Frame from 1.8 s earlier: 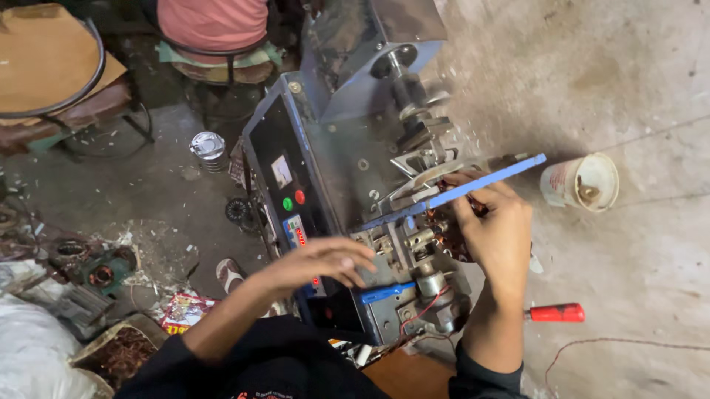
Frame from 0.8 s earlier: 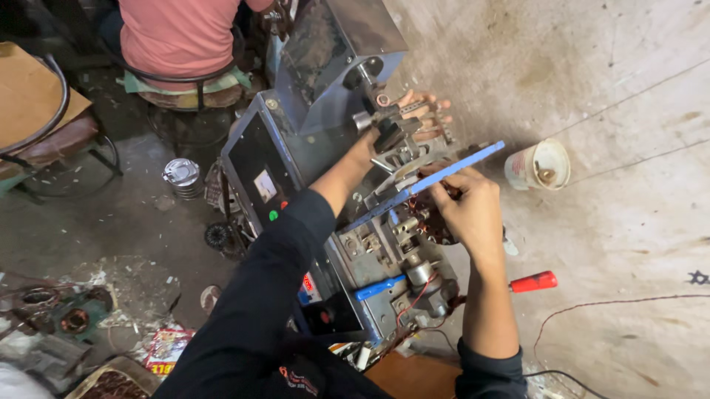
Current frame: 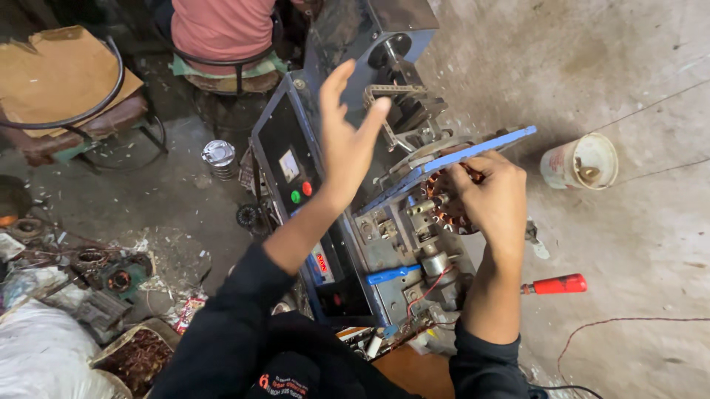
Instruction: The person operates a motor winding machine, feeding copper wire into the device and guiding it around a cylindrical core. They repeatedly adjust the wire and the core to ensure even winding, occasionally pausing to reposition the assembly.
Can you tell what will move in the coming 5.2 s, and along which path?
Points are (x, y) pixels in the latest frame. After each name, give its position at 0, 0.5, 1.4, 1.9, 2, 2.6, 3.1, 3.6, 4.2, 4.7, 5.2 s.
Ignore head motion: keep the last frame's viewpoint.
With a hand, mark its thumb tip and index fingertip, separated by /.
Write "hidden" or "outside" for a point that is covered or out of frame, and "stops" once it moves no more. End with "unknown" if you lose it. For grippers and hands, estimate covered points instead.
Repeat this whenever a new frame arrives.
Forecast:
round copper-wound stator with shaft: (453, 197) (455, 199) (466, 203) (467, 213) (467, 217) (470, 228) (472, 229) (471, 228) (475, 214) (455, 213) (462, 212)
left hand: (377, 108)/(350, 72) (433, 217)/(421, 180) (440, 219)/(439, 181) (438, 224)/(447, 193) (437, 227)/(445, 195) (432, 217)/(431, 185) (433, 241)/(445, 217) (430, 235)/(436, 207) (452, 227)/(461, 198) (432, 227)/(435, 195) (426, 182)/(443, 180)
right hand: (453, 165)/(452, 149) (449, 166)/(448, 152) (453, 203)/(478, 186) (457, 218)/(493, 198) (454, 221)/(501, 196) (451, 228)/(501, 202) (452, 226)/(500, 201) (451, 228)/(498, 204) (467, 218)/(476, 207) (448, 206)/(452, 193) (458, 201)/(465, 175)

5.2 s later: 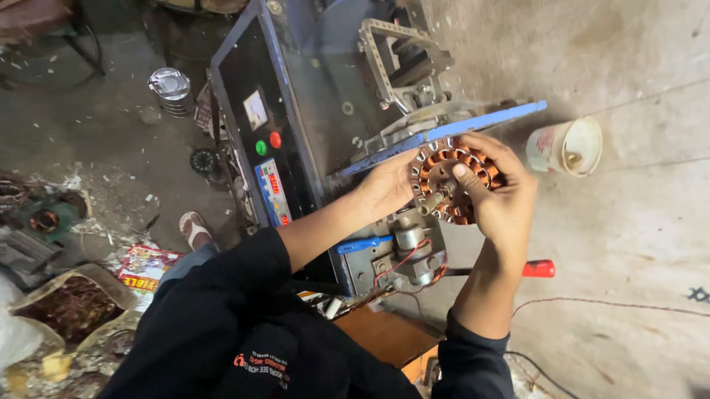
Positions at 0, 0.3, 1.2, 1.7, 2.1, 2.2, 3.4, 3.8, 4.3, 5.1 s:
round copper-wound stator with shaft: (454, 181) (448, 179) (451, 176) (448, 167) (452, 165) (451, 165) (445, 177) (441, 170) stops
left hand: (416, 146)/(435, 145) (417, 149)/(432, 149) (410, 143)/(425, 144) (305, 178)/(306, 169) (269, 165)/(263, 153) (266, 163)/(261, 150) (414, 162)/(432, 165) (422, 155)/(434, 157) (423, 161)/(432, 162) (423, 158)/(434, 157)
right hand: (454, 169)/(466, 140) (449, 167)/(461, 139) (442, 152)/(450, 125) (444, 146)/(454, 119) (448, 143)/(458, 109) (447, 140)/(455, 106) (446, 151)/(455, 123) (436, 147)/(444, 120) stops

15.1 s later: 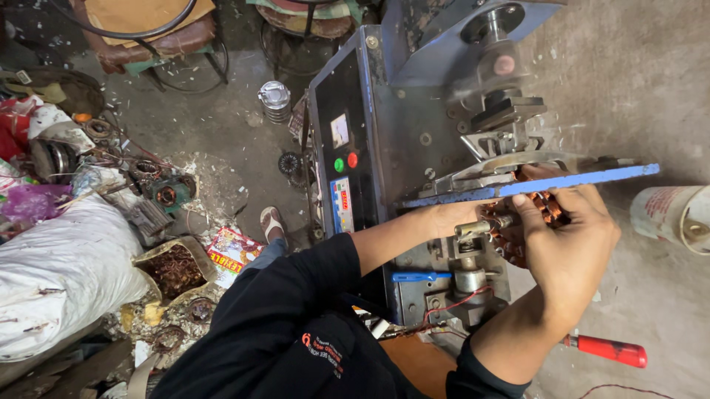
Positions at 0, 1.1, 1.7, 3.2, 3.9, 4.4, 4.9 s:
round copper-wound stator with shaft: (521, 218) (521, 219) (525, 220) (552, 225) (534, 220) (529, 229) (526, 236)
left hand: (500, 190)/(515, 203) (497, 200)/(513, 193) (500, 198)/(514, 191) (411, 169)/(422, 194) (508, 246)/(503, 208) (498, 248)/(505, 211) (501, 240)/(513, 217)
right hand: (519, 197)/(535, 168) (520, 197)/(534, 168) (522, 197)/(536, 169) (544, 206)/(562, 178) (529, 205)/(545, 178) (516, 230)/(555, 228) (512, 234)/(556, 217)

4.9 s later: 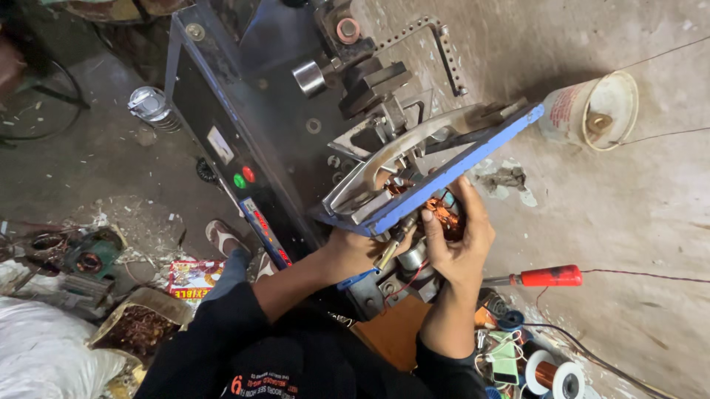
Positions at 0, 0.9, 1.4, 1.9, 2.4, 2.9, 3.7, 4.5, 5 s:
round copper-wound stator with shaft: (439, 213) (481, 228) (436, 240) (436, 227) (422, 219) (425, 210) (402, 227) (390, 216) (427, 200)
left hand: (415, 229)/(416, 204) (453, 255)/(470, 211) (431, 262)/(448, 201) (402, 189)/(424, 175) (392, 172)/(409, 164) (382, 161)/(397, 157) (298, 241)/(303, 233) (251, 236)/(245, 219) (392, 163)/(407, 159)
right hand: (429, 209)/(464, 179) (487, 212)/(494, 205) (443, 239)/(455, 227) (424, 206)/(430, 188) (405, 195)/(414, 175) (398, 190)/(396, 169) (400, 181)/(395, 163) (383, 178)/(384, 156) (405, 184)/(399, 159)

